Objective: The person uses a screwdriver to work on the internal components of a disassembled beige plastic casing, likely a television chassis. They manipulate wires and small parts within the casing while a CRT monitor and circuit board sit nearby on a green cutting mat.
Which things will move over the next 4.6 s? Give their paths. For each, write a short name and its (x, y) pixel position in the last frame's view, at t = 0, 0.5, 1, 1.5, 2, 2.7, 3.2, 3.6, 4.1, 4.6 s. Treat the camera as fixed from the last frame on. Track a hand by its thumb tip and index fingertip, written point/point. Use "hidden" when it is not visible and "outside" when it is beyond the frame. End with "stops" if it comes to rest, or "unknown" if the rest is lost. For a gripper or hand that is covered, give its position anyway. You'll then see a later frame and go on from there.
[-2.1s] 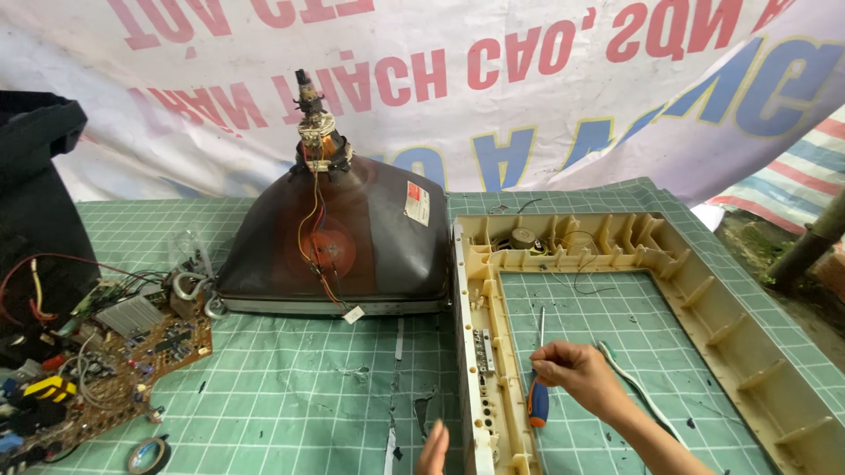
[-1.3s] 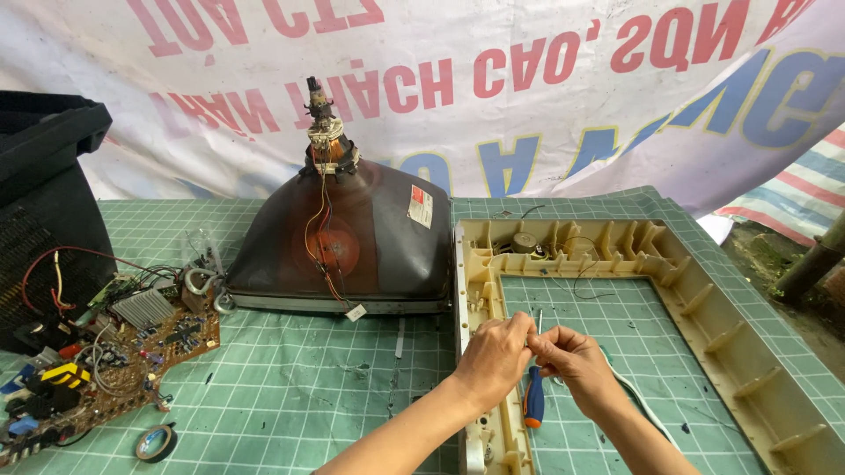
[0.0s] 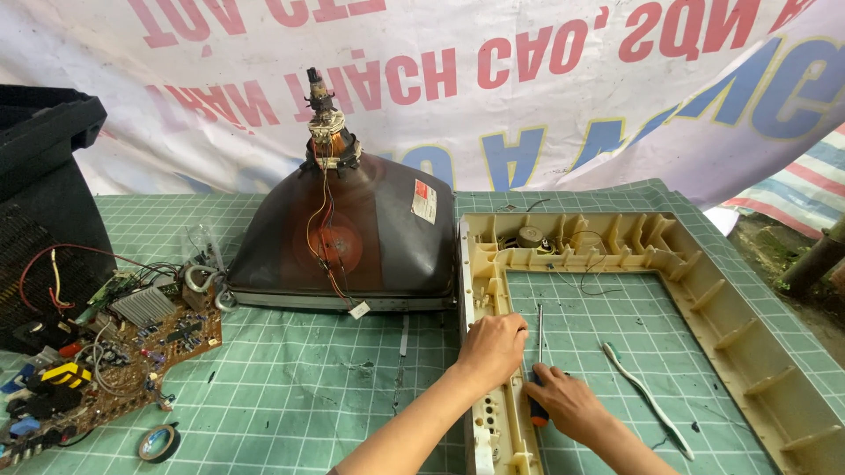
blue and orange screwdriver: (539, 379) (592, 339) (690, 353) (684, 359) (680, 360) (678, 362) (685, 358) (685, 358) (695, 356) (605, 338)
left hand: (525, 332)/(523, 335) (529, 336)/(526, 333) (537, 328)/(536, 324) (538, 334)/(535, 330) (537, 335)/(535, 332) (536, 340)/(531, 341) (544, 344)/(535, 342) (540, 349)/(541, 331) (513, 315)/(522, 286) (514, 284)/(501, 265)
right hand: (555, 401)/(530, 390) (591, 362)/(599, 335) (745, 362)/(744, 349) (742, 370)/(744, 355) (737, 370)/(736, 355) (734, 367)/(758, 359) (744, 353)/(751, 352) (744, 352)/(750, 351) (753, 351)/(761, 352) (633, 324)/(651, 315)

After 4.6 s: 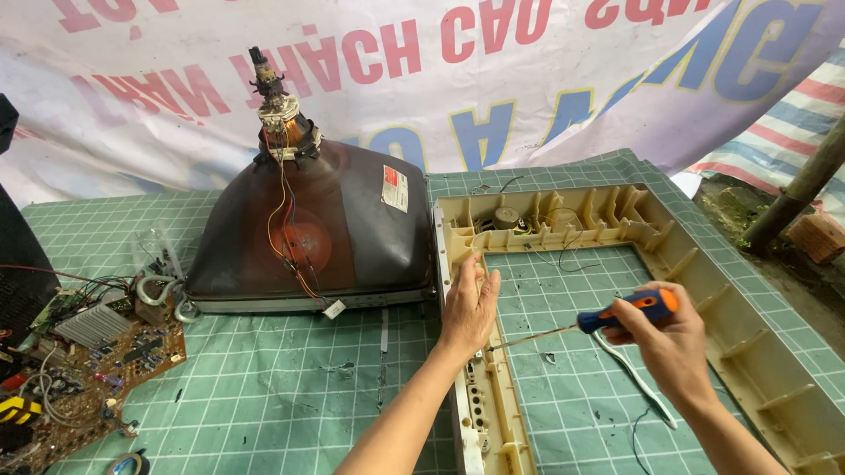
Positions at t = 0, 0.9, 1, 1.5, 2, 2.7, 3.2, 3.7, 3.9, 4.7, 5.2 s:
blue and orange screwdriver: (590, 322) (549, 313) (549, 311) (544, 313) (535, 310) (508, 306) (505, 307) (506, 304) stops
left hand: (494, 274)/(480, 253) (499, 274)/(487, 257) (499, 274)/(487, 258) (500, 273)/(487, 259) (502, 275)/(489, 260) (499, 274)/(487, 258) (497, 271)/(483, 254) (495, 275)/(492, 258) (509, 314)/(507, 271) (519, 312)/(510, 306) (515, 304)/(504, 296)
right hand: (618, 306)/(635, 295) (560, 295)/(581, 281) (559, 294)/(580, 280) (554, 295)/(574, 280) (541, 293)/(560, 277) (507, 299)/(505, 271) (506, 297)/(497, 272) (508, 289)/(510, 268) (504, 280)/(519, 262) (510, 285)/(515, 262) (509, 288)/(524, 261)

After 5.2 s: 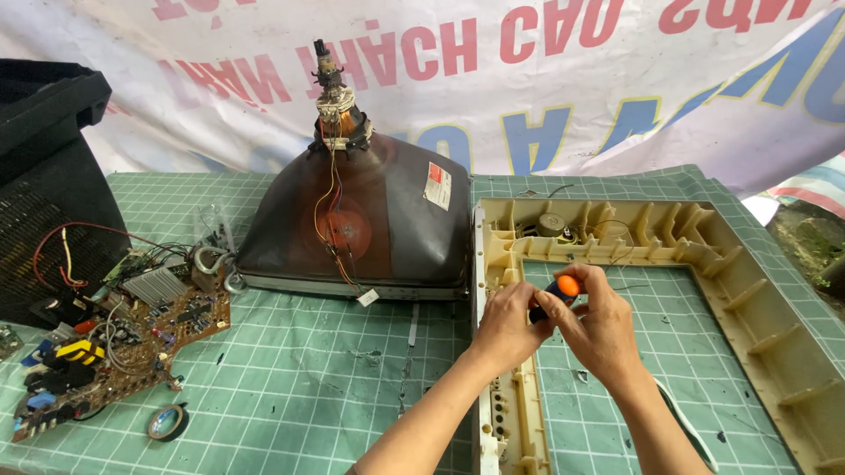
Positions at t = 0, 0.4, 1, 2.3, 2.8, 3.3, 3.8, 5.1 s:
blue and orange screwdriver: (541, 310) (540, 304) (534, 311) (522, 309) stops
left hand: (549, 314)/(538, 305) (548, 316)/(537, 304) (548, 326)/(544, 296) (531, 317)/(521, 314) (532, 323)/(531, 314) (532, 321)/(523, 320) stops
right hand: (544, 297)/(563, 270) (539, 302)/(563, 272) (523, 299)/(551, 276) (520, 305)/(534, 278) (518, 301)/(545, 281) (523, 304)/(531, 281) (521, 308)/(539, 286) (530, 302)/(545, 286)

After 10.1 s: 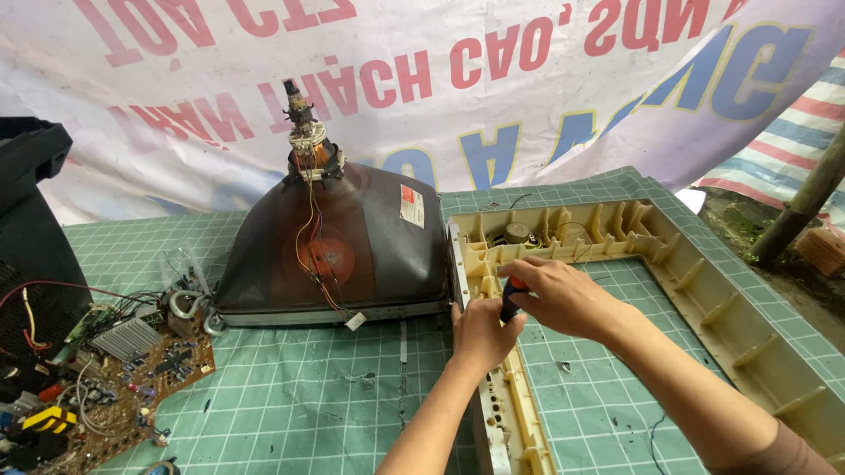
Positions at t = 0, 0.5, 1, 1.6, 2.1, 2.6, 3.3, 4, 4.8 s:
right hand: (509, 295)/(511, 279) (505, 294)/(524, 286) (506, 298)/(526, 286) (506, 297)/(516, 281) (510, 295)/(520, 282) (511, 298)/(517, 283) (509, 299)/(512, 284) (505, 300)/(501, 279) (477, 287)/(483, 290)

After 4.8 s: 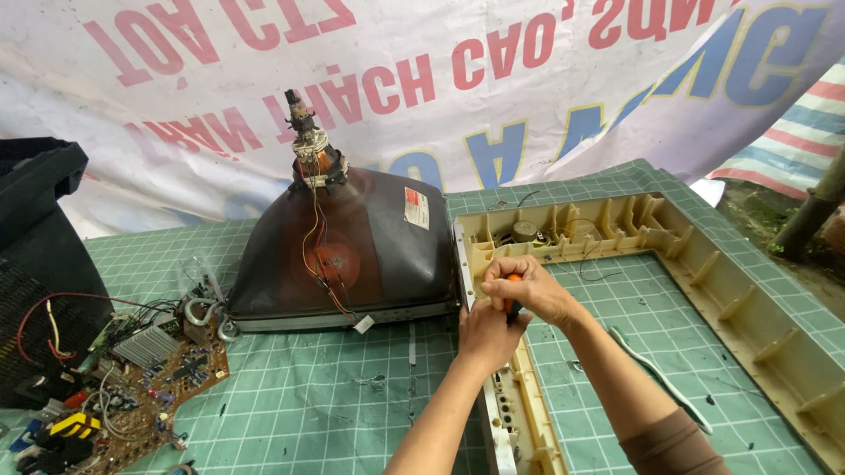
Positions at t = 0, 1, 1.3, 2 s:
blue and orange screwdriver: (511, 310) (512, 291) (512, 292) (512, 314)
left hand: (527, 316)/(515, 316) (515, 326)/(509, 320) (511, 331)/(507, 319) (518, 321)/(511, 322)
right hand: (479, 288)/(486, 291) (492, 264)/(484, 265) (493, 260)/(486, 264) (484, 272)/(482, 280)

